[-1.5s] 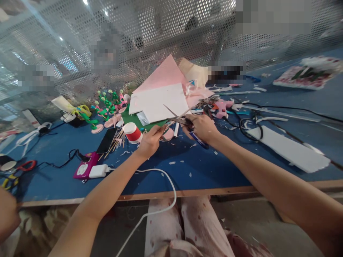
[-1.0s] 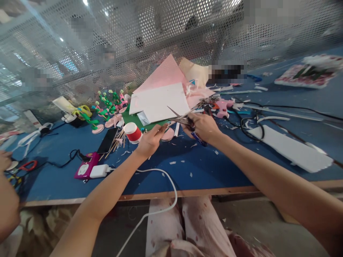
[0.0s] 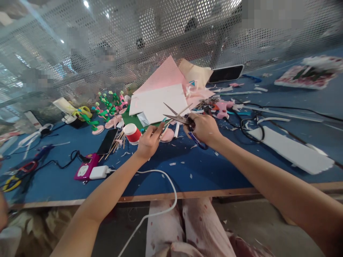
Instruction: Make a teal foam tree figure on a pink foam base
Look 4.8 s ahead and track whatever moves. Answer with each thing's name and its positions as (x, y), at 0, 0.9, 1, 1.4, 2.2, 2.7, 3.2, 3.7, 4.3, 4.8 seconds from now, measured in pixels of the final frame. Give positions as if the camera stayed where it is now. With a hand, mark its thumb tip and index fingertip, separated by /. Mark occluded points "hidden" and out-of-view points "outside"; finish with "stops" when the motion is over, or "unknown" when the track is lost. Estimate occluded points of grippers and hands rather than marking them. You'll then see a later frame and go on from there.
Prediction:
left hand: (159, 133)/(164, 122) (157, 132)/(164, 124) (157, 133)/(164, 124) (161, 135)/(168, 129) (161, 133)/(166, 128) (157, 131)/(163, 126) (160, 134)/(168, 129) (159, 132)/(165, 127) (158, 133)/(165, 123) (158, 134)/(167, 125)

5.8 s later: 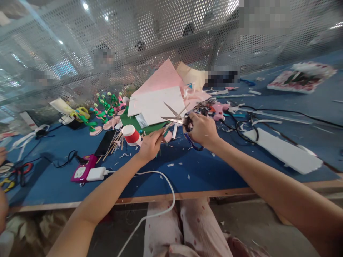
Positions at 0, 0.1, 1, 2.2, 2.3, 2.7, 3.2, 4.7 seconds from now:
blue-handled scissors: (184, 122) (184, 122) (191, 118) (185, 122) (185, 122) (184, 124) (186, 120) (188, 120)
thin wooden stick: (167, 128) (167, 128) (161, 135) (156, 141) (156, 141) (156, 141) (156, 136) (159, 136)
right hand: (184, 127)/(186, 121) (185, 127)/(186, 121) (182, 119)/(190, 127) (184, 125)/(187, 123) (183, 125)/(187, 124) (182, 126)/(186, 128) (187, 123)/(191, 123) (185, 124)/(193, 124)

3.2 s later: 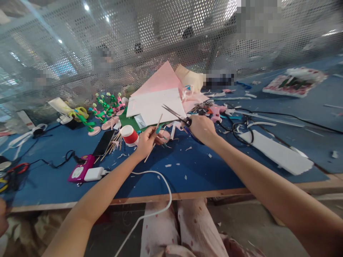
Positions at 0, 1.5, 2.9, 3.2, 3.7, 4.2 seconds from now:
blue-handled scissors: (184, 121) (186, 121) (191, 121) stops
thin wooden stick: (154, 137) (157, 137) (161, 137) (161, 137) (163, 138) (166, 145)
pink hot glue gun: (213, 111) (213, 111) (213, 111) (213, 111) (213, 109) (212, 96)
left hand: (160, 130)/(160, 131) (163, 132)/(162, 134) (166, 134)/(163, 132) (163, 135)/(162, 132) (165, 140)/(161, 132) (149, 129)/(143, 120)
right hand: (185, 124)/(189, 124) (183, 125)/(191, 126) (205, 113)/(216, 106) (206, 112)/(224, 109) (209, 110)/(216, 112) (204, 103)/(208, 106)

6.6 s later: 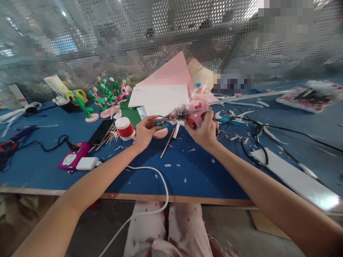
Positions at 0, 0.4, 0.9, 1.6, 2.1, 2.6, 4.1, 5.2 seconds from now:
thin wooden stick: (168, 143) (168, 143) (168, 143) (168, 143) (168, 143) (168, 143) (168, 143) (178, 118)
pink hot glue gun: (194, 114) (189, 116) (189, 115) (189, 115) (188, 115) (188, 115) (214, 117) (214, 117)
small teal foam piece: (160, 124) (160, 124) (160, 124) (160, 123) (159, 124) (159, 123) (159, 124) (152, 120)
left hand: (162, 127)/(157, 118) (161, 127)/(156, 118) (161, 126)/(155, 119) (161, 126)/(155, 119) (161, 126)/(155, 119) (160, 125)/(155, 119) (160, 125)/(156, 118) (156, 122)/(150, 117)
right hand: (184, 121)/(197, 116) (183, 123)/(192, 118) (184, 123)/(192, 118) (186, 124)/(192, 119) (186, 124)/(193, 120) (186, 123)/(192, 119) (168, 137)/(176, 139) (180, 124)/(178, 130)

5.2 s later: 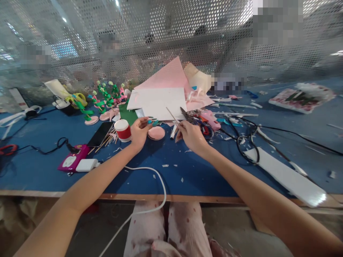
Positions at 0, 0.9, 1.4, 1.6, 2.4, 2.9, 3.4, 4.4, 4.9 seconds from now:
thin wooden stick: (175, 120) (186, 114) (173, 125) (175, 123) (182, 124) (179, 131) (177, 135) stops
small teal foam piece: (151, 122) (154, 124) (154, 124) (155, 124) (155, 124) (157, 127) (161, 129) (162, 129) (164, 132)
left hand: (154, 124)/(148, 119) (156, 127)/(151, 121) (157, 127)/(153, 120) (158, 127)/(153, 121) (157, 127)/(153, 121) (160, 129)/(156, 122) (162, 131)/(158, 125) stops
right hand: (177, 126)/(175, 132) (183, 117)/(179, 118) (170, 130)/(172, 133) (171, 128)/(170, 130) (177, 124)/(174, 117) (173, 128)/(171, 117) (169, 134)/(169, 135) (168, 135)/(169, 137) (167, 136)/(170, 139)

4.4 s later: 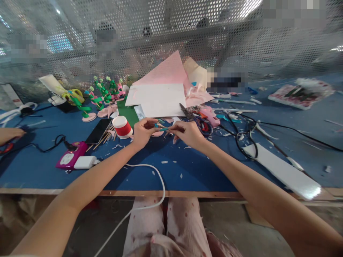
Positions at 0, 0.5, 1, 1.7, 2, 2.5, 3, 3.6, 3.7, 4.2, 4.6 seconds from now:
thin wooden stick: (176, 131) (176, 131) (175, 127) (173, 137) stops
small teal foam piece: (161, 126) (163, 129) (161, 117) (160, 126) (160, 126) stops
left hand: (161, 128)/(157, 122) (161, 128)/(157, 122) (161, 126)/(152, 110) (159, 126)/(159, 116) (158, 125)/(160, 119) (158, 125)/(160, 119) (158, 125)/(161, 120) (159, 125)/(162, 120) (159, 126)/(163, 121) (160, 127)/(155, 109) (160, 126)/(156, 110)
right hand: (167, 131)/(168, 133) (166, 132)/(169, 135) (170, 125)/(171, 127) (162, 131)/(164, 134) stops

